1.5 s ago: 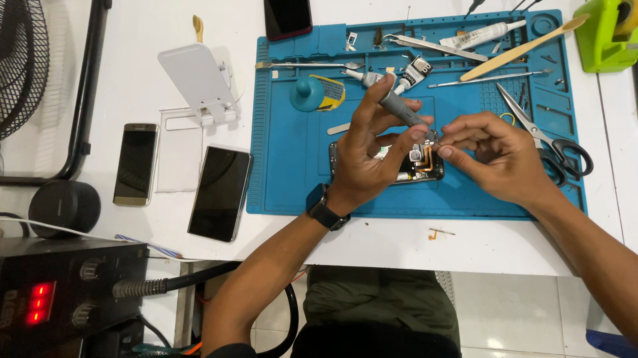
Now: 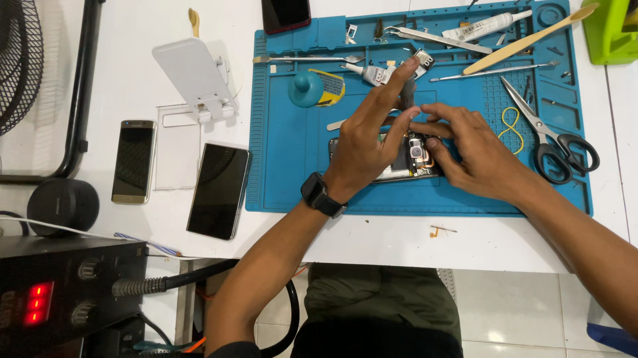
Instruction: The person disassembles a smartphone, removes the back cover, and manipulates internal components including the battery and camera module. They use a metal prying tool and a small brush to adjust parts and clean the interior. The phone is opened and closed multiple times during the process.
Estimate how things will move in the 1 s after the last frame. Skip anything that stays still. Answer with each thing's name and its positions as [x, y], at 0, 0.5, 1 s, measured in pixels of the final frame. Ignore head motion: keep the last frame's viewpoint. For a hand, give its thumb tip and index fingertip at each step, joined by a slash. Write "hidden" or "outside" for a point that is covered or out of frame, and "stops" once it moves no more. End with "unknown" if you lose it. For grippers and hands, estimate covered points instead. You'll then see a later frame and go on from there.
left hand: [415, 114]/[408, 72] [418, 120]/[416, 76] [414, 117]/[421, 75]
right hand: [431, 146]/[421, 109] [432, 147]/[422, 111] [501, 108]/[497, 96]

